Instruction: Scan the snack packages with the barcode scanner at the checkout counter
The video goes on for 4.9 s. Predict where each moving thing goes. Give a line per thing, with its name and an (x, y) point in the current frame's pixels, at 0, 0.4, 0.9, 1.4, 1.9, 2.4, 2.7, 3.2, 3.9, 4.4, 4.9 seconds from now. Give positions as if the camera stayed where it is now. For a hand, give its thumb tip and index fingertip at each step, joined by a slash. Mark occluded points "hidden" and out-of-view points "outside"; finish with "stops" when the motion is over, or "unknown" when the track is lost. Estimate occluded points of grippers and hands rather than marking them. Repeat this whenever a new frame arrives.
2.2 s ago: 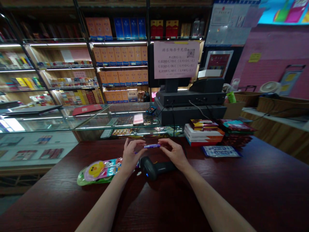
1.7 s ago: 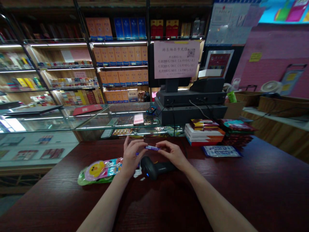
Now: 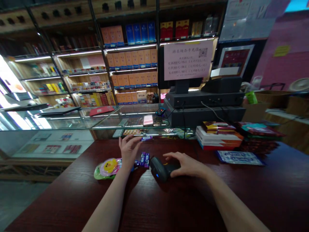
black barcode scanner: (163, 170) (162, 169) (160, 160) (160, 162) (163, 168) (162, 170) (178, 170) stops
purple candy stick pack: (146, 139) (141, 135) (142, 136) (143, 136) (142, 136) (145, 136) (154, 140) (162, 144) (168, 141) (191, 144) (204, 155)
left hand: (140, 142)/(140, 138) (135, 141)/(134, 136) (137, 141)/(134, 135) (137, 141)/(134, 136) (138, 141)/(134, 136) (140, 141)/(136, 136) (148, 143)/(144, 139) (155, 146)/(151, 143) (163, 144)/(164, 141) (187, 146)/(188, 146) (200, 154)/(203, 155)
right hand: (172, 177)/(163, 157) (174, 175)/(165, 165) (169, 166)/(161, 156) (169, 168)/(161, 159) (173, 176)/(165, 164) (171, 178)/(164, 163) (171, 150)/(169, 144) (171, 148)/(171, 145) (181, 142)/(181, 142) (210, 145)/(206, 146) (219, 157)/(215, 157)

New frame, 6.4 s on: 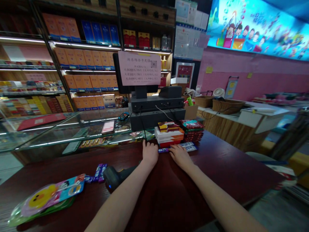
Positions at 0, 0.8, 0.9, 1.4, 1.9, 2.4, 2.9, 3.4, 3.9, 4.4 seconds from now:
left hand: (156, 150)/(156, 150) (162, 150)/(162, 149) (163, 150)/(162, 150) (162, 150)/(162, 149) (159, 150)/(158, 146) (140, 148)/(141, 146) (113, 154)/(115, 152) (99, 163)/(102, 158) (101, 182)/(106, 160) (101, 183)/(106, 157)
right hand: (171, 152)/(168, 150) (177, 152)/(174, 149) (178, 152)/(174, 148) (178, 152)/(174, 145) (177, 152)/(173, 145) (167, 153)/(163, 147) (146, 154)/(143, 149) (129, 157)/(125, 153) (117, 162)/(113, 162) (105, 164)/(100, 164)

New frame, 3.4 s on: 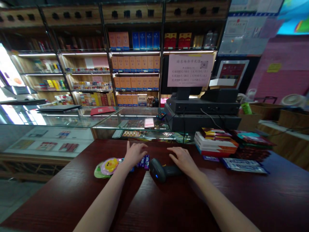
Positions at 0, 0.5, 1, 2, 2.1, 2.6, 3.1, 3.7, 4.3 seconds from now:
purple candy stick pack: (147, 162) (147, 162) (147, 160) (155, 144) (157, 146) (162, 148) (163, 149) (164, 150) (162, 147)
left hand: (146, 152)/(147, 149) (148, 169)/(150, 151) (147, 169)/(151, 149) (150, 148)/(149, 137) (150, 148)/(152, 141) (155, 150)/(157, 147) (157, 152)/(158, 146) (157, 153)/(158, 147) (156, 151)/(156, 148)
right hand: (171, 154)/(167, 149) (161, 156)/(156, 155) (151, 155)/(146, 153) (160, 146)/(159, 143) (164, 145)/(162, 144) (170, 146)/(167, 146) (171, 145)/(170, 149) (171, 145)/(170, 152) (171, 145)/(167, 148)

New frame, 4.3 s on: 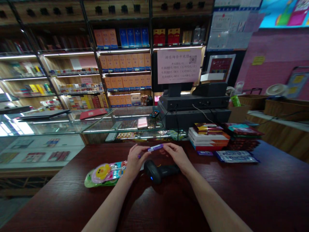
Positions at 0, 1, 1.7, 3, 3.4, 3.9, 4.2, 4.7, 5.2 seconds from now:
black barcode scanner: (159, 171) (159, 171) (159, 172) (165, 166) (165, 166) (159, 174) stops
purple candy stick pack: (156, 148) (156, 149) (143, 143) (142, 144) (142, 144) (143, 144) (145, 144) (154, 148) (163, 151)
left hand: (149, 152)/(149, 149) (149, 152)/(149, 149) (136, 147)/(136, 144) (137, 148)/(137, 145) (137, 148)/(137, 146) (137, 148)/(137, 145) (139, 148)/(139, 145) (147, 151)/(147, 148) (155, 153)/(154, 150)
right hand: (163, 145)/(161, 148) (162, 147)/(160, 149) (166, 183)/(159, 161) (171, 175)/(164, 161) (170, 175)/(165, 162) (167, 184)/(159, 169) (164, 182)/(157, 168) (168, 159)/(165, 149) (171, 153)/(170, 150)

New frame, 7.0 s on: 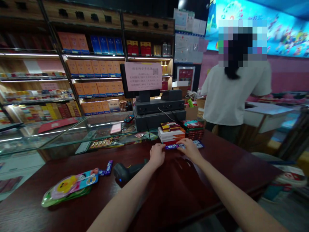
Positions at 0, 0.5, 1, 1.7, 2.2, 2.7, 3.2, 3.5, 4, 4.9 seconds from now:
left hand: (162, 153)/(166, 146) (168, 157)/(169, 153) unknown
right hand: (179, 148)/(176, 144) (179, 151)/(177, 150) (178, 150)/(177, 149) (177, 149)/(176, 148) (177, 149)/(176, 148) (176, 149)/(173, 146) (164, 149)/(161, 146) (151, 149)/(149, 148) (131, 153)/(129, 152) (118, 161)/(113, 160)

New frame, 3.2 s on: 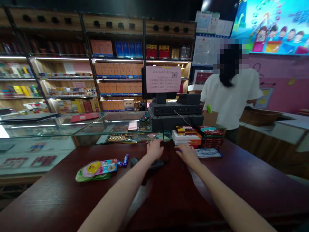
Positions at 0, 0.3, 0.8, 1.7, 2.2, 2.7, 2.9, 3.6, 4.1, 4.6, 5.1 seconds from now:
black barcode scanner: (151, 166) (151, 166) (151, 166) (151, 166) (151, 166) (151, 166) (151, 166) (151, 166) (151, 166) (151, 166) (141, 167)
purple candy stick pack: (126, 160) (126, 160) (126, 160) (130, 157) (135, 145) (143, 145) (143, 145) (141, 144) (142, 145) (133, 142) (125, 140)
left hand: (161, 148)/(163, 141) (144, 147)/(146, 141) (128, 154)/(129, 148) (128, 158)/(127, 148) (132, 147)/(133, 139) (138, 148)/(138, 140) (137, 147)/(137, 140) (136, 147)/(137, 145) (137, 148)/(137, 146) (128, 145)/(126, 141) (121, 143)/(117, 142)
right hand: (178, 151)/(175, 148) (165, 150)/(163, 148) (147, 150)/(144, 149) (134, 155)/(129, 154) (141, 146)/(138, 144) (150, 146)/(148, 144) (150, 145)/(147, 144) (148, 145)/(145, 144) (149, 145)/(145, 145) (147, 158)/(145, 150) (150, 172)/(144, 162)

